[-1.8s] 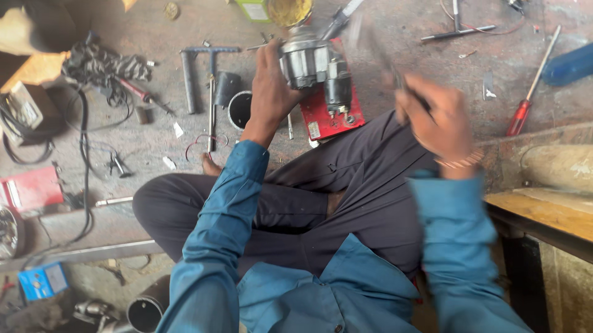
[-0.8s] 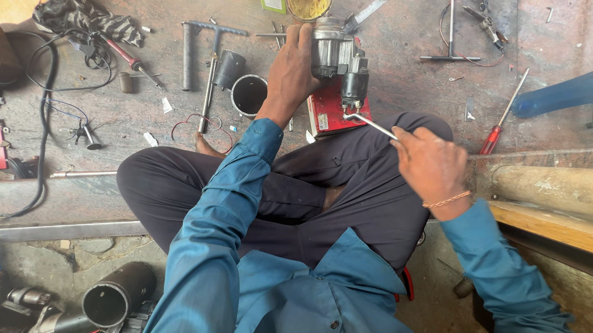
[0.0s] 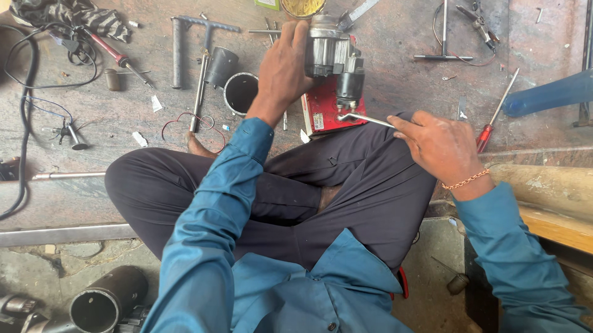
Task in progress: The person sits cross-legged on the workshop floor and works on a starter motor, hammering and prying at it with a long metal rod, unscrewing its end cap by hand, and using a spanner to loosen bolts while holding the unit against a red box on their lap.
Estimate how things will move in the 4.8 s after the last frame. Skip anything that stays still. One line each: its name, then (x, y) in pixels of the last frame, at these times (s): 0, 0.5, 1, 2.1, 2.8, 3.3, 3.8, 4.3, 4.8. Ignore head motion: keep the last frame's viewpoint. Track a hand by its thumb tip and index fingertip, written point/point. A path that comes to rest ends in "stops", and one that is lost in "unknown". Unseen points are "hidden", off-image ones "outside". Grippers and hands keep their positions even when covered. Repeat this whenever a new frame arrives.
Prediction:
steel offset ring spanner: (378, 121) (383, 121) (384, 123) (384, 115) (381, 122) (378, 121) (380, 125) (390, 111) (384, 96)
right hand: (398, 136)/(390, 120) (403, 137)/(396, 121) (404, 140)/(398, 122) (404, 129)/(397, 117) (403, 137)/(395, 122) (400, 138)/(395, 122) (406, 142)/(404, 130) (415, 115)/(415, 107) (416, 85)/(408, 86)

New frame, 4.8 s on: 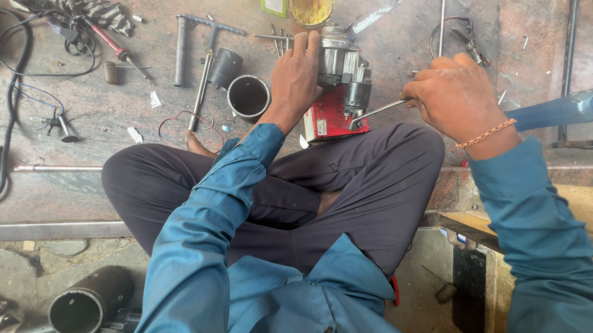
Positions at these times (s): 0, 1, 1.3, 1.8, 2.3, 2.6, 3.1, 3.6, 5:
starter motor with solenoid: (343, 67) (343, 68) (343, 67) (343, 66) (340, 70) (337, 69) (352, 57) (438, 57) (270, 105)
steel offset ring spanner: (387, 107) (378, 103) (377, 103) (374, 120) (422, 111) (416, 111) (403, 110) (386, 110) (386, 110)
red and white battery: (334, 108) (334, 108) (334, 108) (334, 108) (334, 108) (334, 108) (334, 94) (344, 88) (389, 61)
round black end cap: hidden hidden hidden hidden hidden hidden hidden (440, 49) (261, 102)
left hand: (317, 88)/(314, 35) (316, 87)/(314, 36) (315, 89)/(313, 35) (314, 88)/(313, 35) (329, 99)/(313, 24) (240, 89)/(226, 54) (311, 128)/(300, 107) (322, 120)/(317, 101) (251, 124)/(252, 71)
right hand: (418, 99)/(410, 98) (408, 87)/(401, 89) (404, 88)/(397, 87) (404, 107)/(402, 99) (435, 101)/(443, 97) (351, 81)/(373, 63) (361, 68)/(359, 66) (454, 72)/(420, 69) (289, 93)/(279, 108)

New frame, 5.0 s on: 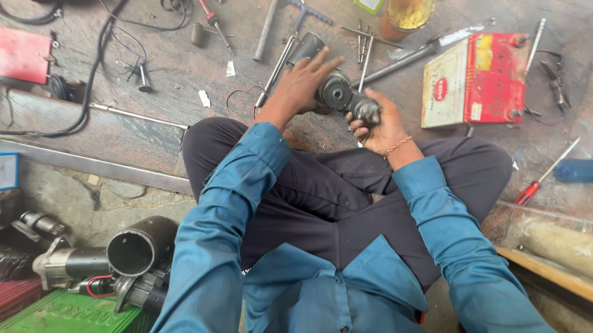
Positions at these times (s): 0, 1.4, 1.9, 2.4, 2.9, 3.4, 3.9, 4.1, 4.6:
starter motor with solenoid: (346, 98) (345, 73) (335, 76) (338, 85) (355, 93) (360, 96) stops
round black end cap: (337, 93) (336, 67) (326, 70) (326, 81) (343, 91) (348, 94) stops
left hand: (319, 112)/(338, 61) (338, 99)/(307, 36) (319, 100)/(313, 55) (318, 87)/(318, 53) (335, 113)/(333, 75) (332, 112)/(338, 77) (344, 122)/(358, 67) (345, 119)/(353, 71) (344, 116)/(351, 76)
right hand: (370, 90)/(353, 104) (344, 143)/(357, 138) (350, 113)/(360, 106) (344, 98)/(360, 66) (364, 107)/(376, 78) (366, 111)/(379, 84) stops

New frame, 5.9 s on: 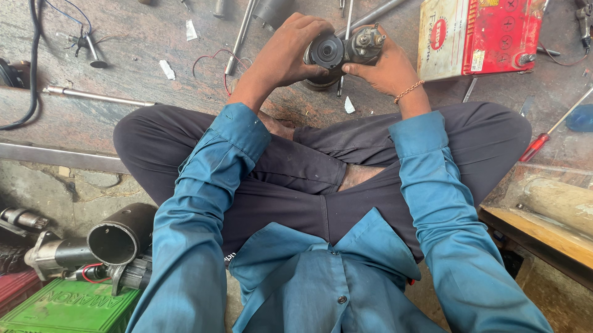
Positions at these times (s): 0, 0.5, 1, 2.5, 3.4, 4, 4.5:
round black end cap: (327, 51) (327, 51) (327, 50) (298, 20) (317, 22) (319, 34) (329, 47)
left hand: (323, 74)/(329, 29) (323, 73)/(328, 29) (325, 73)/(329, 30) (283, 16)/(305, 11) (311, 35)/(313, 13) (322, 46)/(311, 22) (330, 72)/(325, 27)
right hand: (344, 70)/(358, 38) (343, 71)/(358, 36) (345, 71)/(369, 27) (346, 70)/(369, 27) (345, 71)/(360, 35) (345, 71)/(366, 28) (346, 71)/(363, 28)

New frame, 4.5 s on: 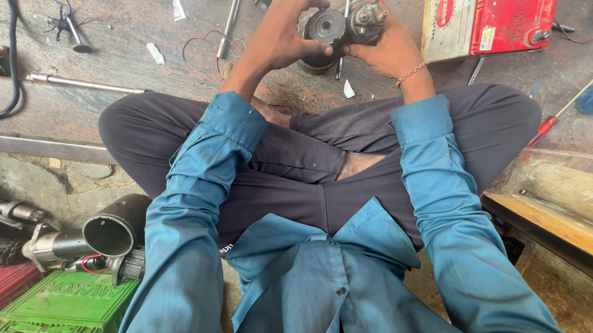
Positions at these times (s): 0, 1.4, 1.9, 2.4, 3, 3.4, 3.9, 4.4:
round black end cap: (326, 26) (326, 29) (326, 28) (325, 27) (319, 14) (319, 15) stops
right hand: (345, 52)/(364, 3) (344, 52)/(361, 12) (345, 50)/(360, 15) (345, 51)/(360, 20) (345, 50)/(361, 18) (344, 50)/(371, 16) stops

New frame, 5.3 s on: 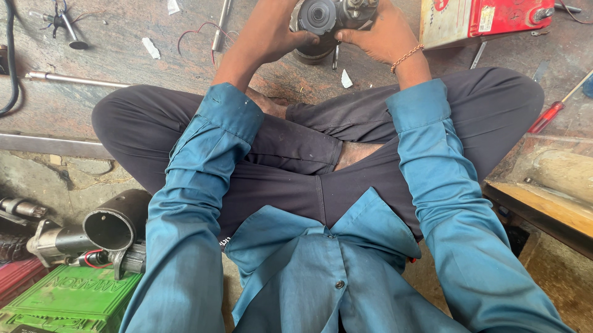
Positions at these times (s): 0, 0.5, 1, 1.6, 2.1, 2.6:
right hand: (341, 38)/(368, 2) (341, 38)/(366, 9) (341, 38)/(360, 10) (340, 37)/(363, 12) (341, 38)/(366, 29) (342, 39)/(369, 30)

